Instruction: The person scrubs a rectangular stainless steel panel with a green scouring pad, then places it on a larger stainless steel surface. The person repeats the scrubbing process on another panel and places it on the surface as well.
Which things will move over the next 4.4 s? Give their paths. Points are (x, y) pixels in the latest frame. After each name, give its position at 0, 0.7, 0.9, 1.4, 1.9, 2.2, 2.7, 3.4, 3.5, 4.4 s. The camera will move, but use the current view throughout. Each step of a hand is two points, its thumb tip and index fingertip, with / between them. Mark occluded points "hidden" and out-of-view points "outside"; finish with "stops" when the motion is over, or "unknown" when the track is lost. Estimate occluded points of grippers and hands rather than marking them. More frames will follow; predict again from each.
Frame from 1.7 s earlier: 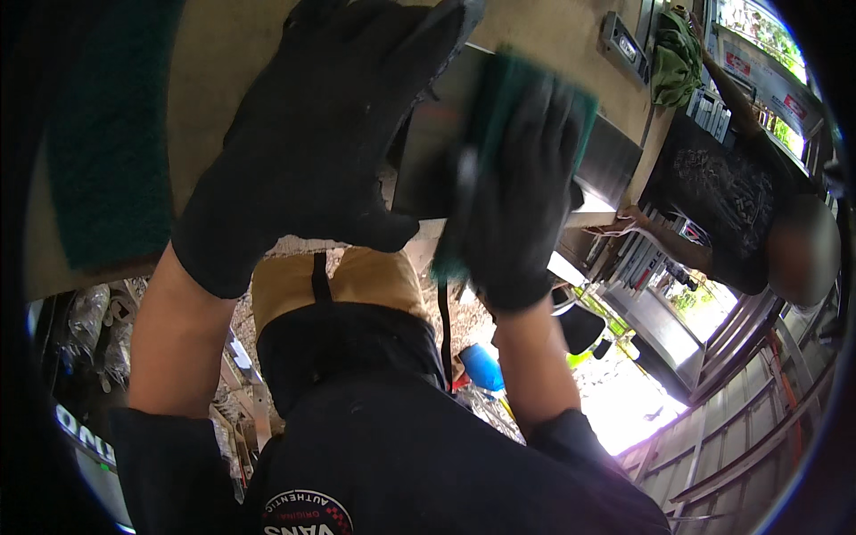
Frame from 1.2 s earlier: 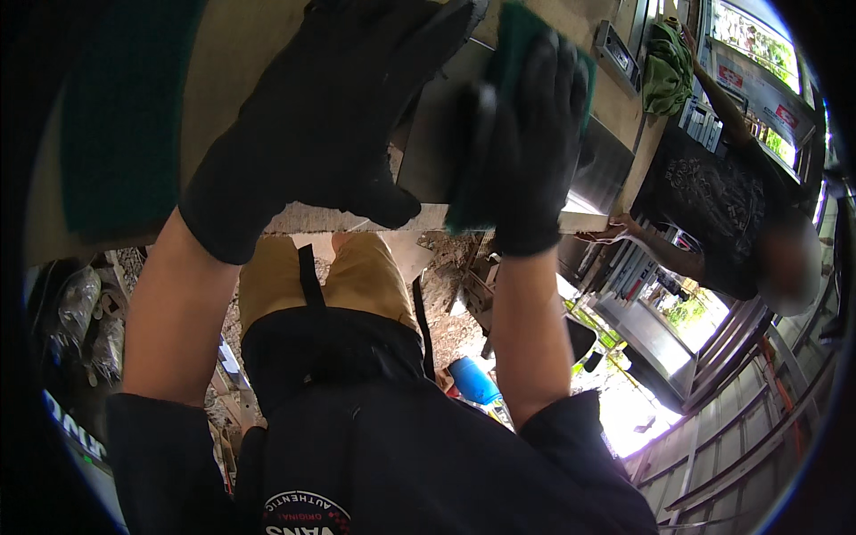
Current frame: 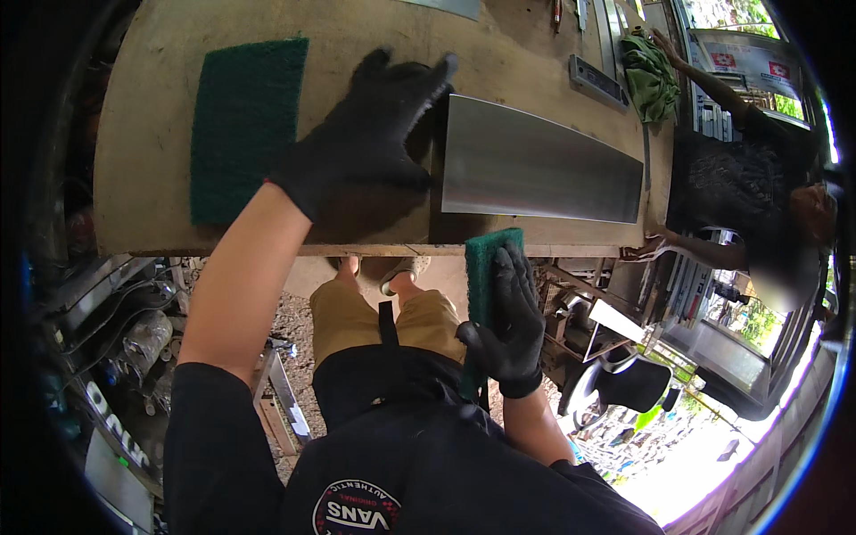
rectangular stainless steel panel: (546, 163) (544, 156) (540, 156) (534, 150) (551, 161) (556, 166) (535, 158) (574, 199) (574, 199) (554, 173)
green scouring pad: (487, 294) (493, 197) (494, 202) (498, 224) (507, 163) (514, 156) (496, 232) (372, 277) (345, 256) (280, 68)
left hand: (428, 177)/(454, 56) (444, 169)/(442, 48) (442, 157)/(442, 47) (447, 153)/(436, 64) (444, 144)/(437, 56) (446, 149)/(441, 60) (449, 161)/(445, 58) (340, 134)/(352, 56) (300, 123)/(316, 69) (148, 106)/(150, 115)
right hand: (459, 326)/(497, 254) (439, 196)/(478, 135) (437, 205)/(475, 140) (451, 225)/(482, 162) (453, 173)/(489, 116) (454, 155)/(496, 101) (445, 230)/(470, 176) (401, 358)/(436, 254) (370, 346)/(408, 231) (557, 211)/(549, 188)

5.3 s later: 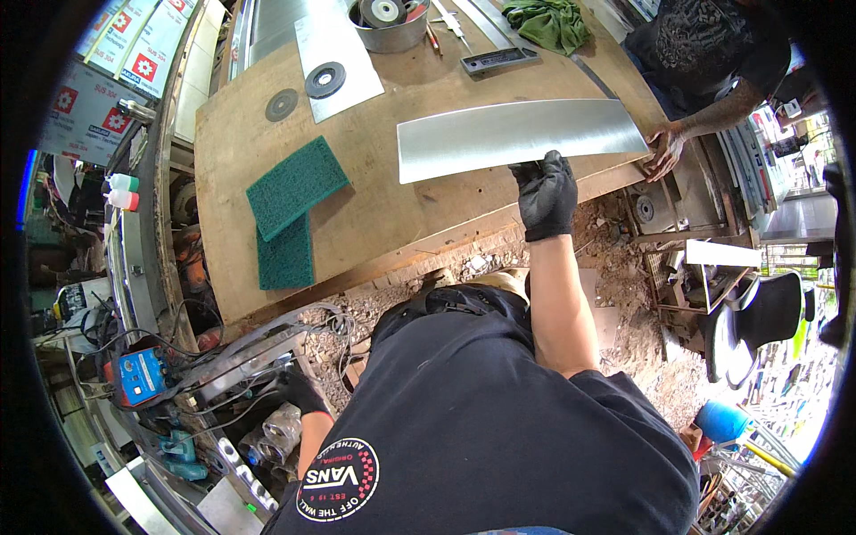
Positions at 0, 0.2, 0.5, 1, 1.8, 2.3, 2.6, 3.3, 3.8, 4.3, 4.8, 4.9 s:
rectangular stainless steel panel: (524, 135) (526, 138) (528, 155) (527, 180) (581, 179) (643, 175) (679, 175) (696, 102) (699, 67) (706, 54) (700, 35) (685, 23)
left hand: (281, 367)/(281, 366) (319, 375)/(322, 378) (349, 352)/(350, 357) (371, 337)/(374, 338) (404, 238)/(426, 236) (591, 136)/(602, 157) (641, 152)/(632, 173) (647, 88)/(662, 105) (651, 60)/(672, 71) (684, 104)/(683, 104) (685, 61)/(672, 54) (668, 46)/(656, 42)
right hand: (553, 150)/(543, 141) (562, 154)/(551, 145) (578, 176)/(565, 163) (595, 184)/(581, 171) (634, 199)/(623, 185) (651, 192)/(640, 180) (690, 197)/(700, 182) (741, 143)/(759, 144) (739, 82)/(748, 77) (712, 61)/(710, 50) (697, 57)/(688, 51) (680, 33)/(672, 29)

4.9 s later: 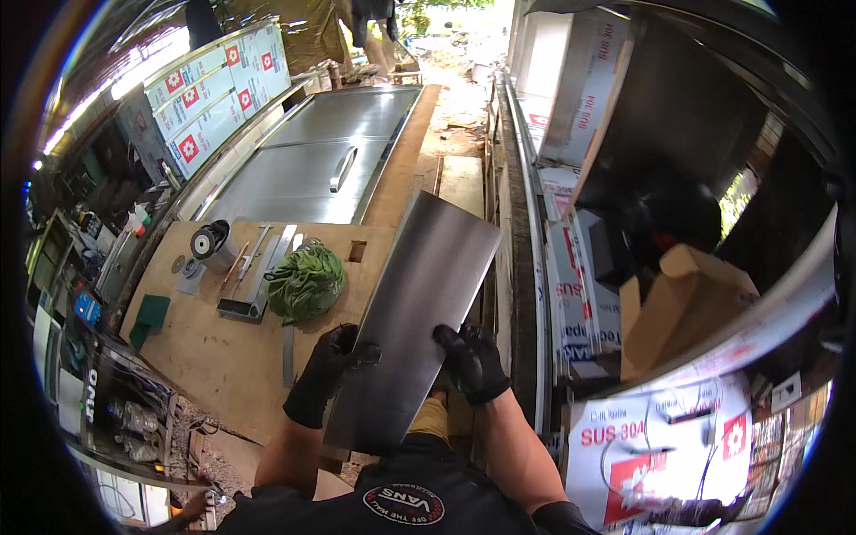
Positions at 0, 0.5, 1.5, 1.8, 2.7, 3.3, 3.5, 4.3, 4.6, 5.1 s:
rectangular stainless steel panel: (412, 318) (404, 190) (370, 161) (367, 177) (371, 168) stops
left hand: (378, 352)/(373, 343) (369, 292)/(365, 277) (343, 198)/(319, 205) (347, 214)/(322, 226) (386, 185)/(355, 184) (396, 196)/(360, 185) (394, 195)/(357, 187) (387, 202)/(349, 193) (336, 204)/(319, 210) (336, 205)/(328, 210)
right hand: (442, 331)/(433, 323) (441, 182)/(436, 177) (377, 165)/(377, 166) (376, 174)/(379, 176) (391, 162)/(395, 168) (407, 151)/(416, 156) (396, 148)/(390, 156) (402, 163)/(366, 162) (370, 156)/(354, 156) (362, 163)/(353, 166)

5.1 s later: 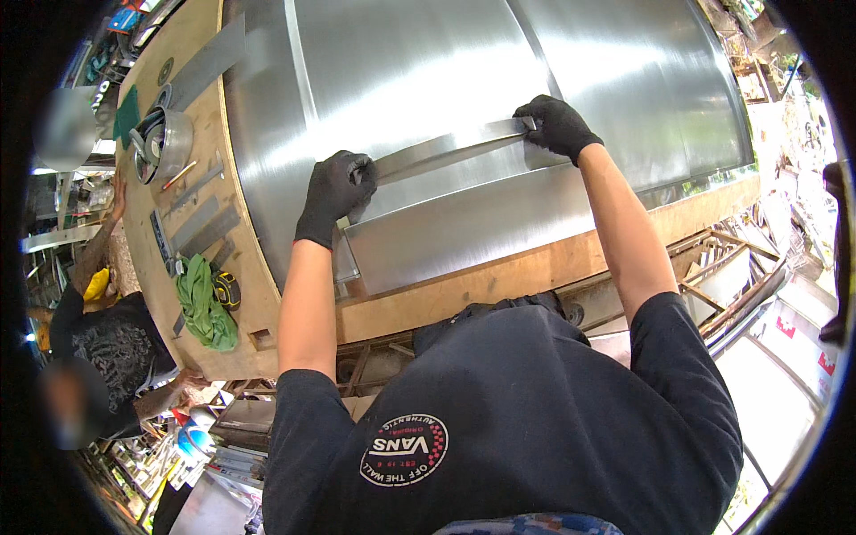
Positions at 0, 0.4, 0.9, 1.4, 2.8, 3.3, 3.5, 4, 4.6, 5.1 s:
rectangular stainless steel panel: (468, 227) (468, 227) (487, 221) (506, 227) stops
left hand: (374, 177)/(366, 163) (369, 178)/(360, 162) (449, 255)/(422, 208) (525, 252)/(496, 219) (563, 254)/(528, 247) (547, 265)/(516, 271) (479, 296)/(462, 302) (435, 294)/(441, 299) (438, 295)/(442, 310) (452, 287)/(462, 292)
right hand: (529, 134)/(517, 118) (531, 133)/(526, 125) (610, 171)/(620, 153) (655, 150)/(658, 136) (651, 180)/(650, 168) (657, 185)/(656, 175) (662, 184)/(659, 174) (668, 165)/(666, 134) (675, 162)/(674, 125) (680, 159)/(679, 120)

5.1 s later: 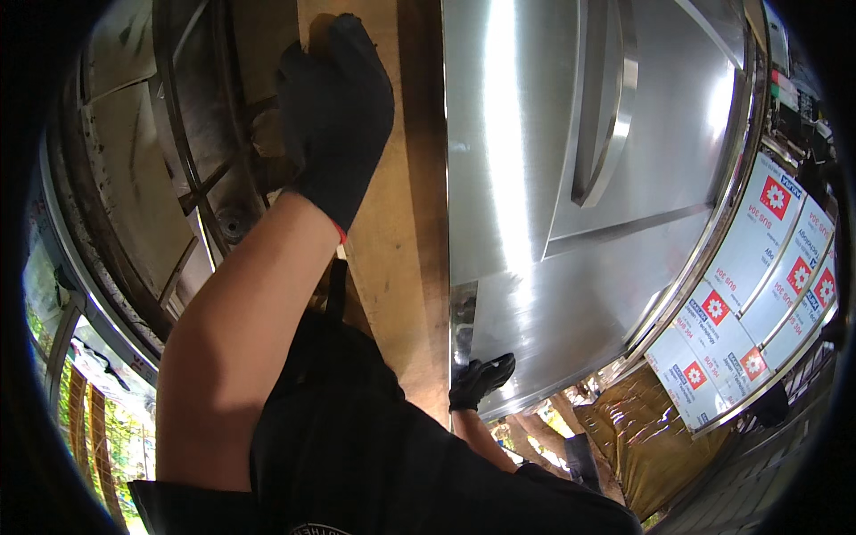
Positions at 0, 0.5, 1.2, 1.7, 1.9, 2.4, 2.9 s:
left hand: (351, 30)/(321, 53) (356, 38)/(327, 63) (341, 37)/(303, 63) (339, 32)/(305, 51) (360, 17)/(349, 33) (262, 283)/(256, 285) (273, 340)/(261, 330)
right hand: (476, 361)/(512, 356) (477, 359)/(513, 356) (464, 359)/(503, 351) (465, 343)/(502, 340) (466, 338)/(503, 336) (463, 327)/(505, 326) (450, 339)/(481, 330)

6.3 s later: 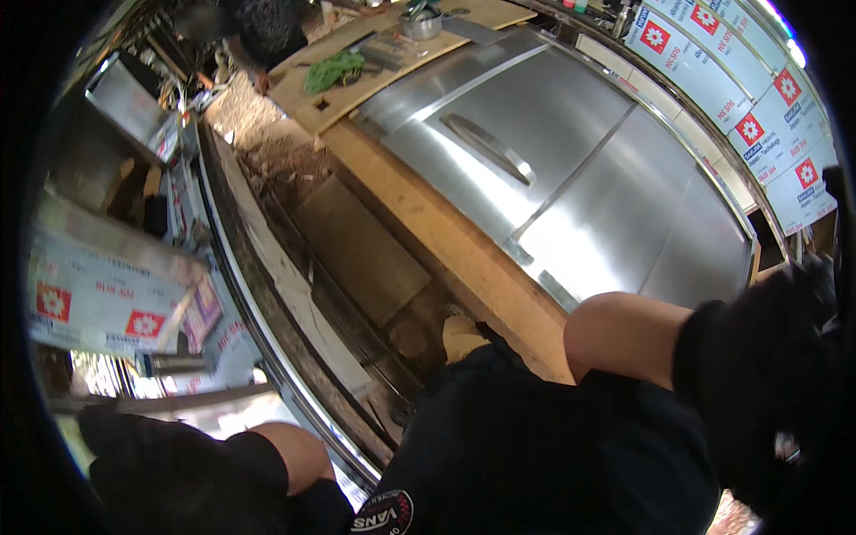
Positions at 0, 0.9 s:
left hand: outside (312, 306)/(306, 309)

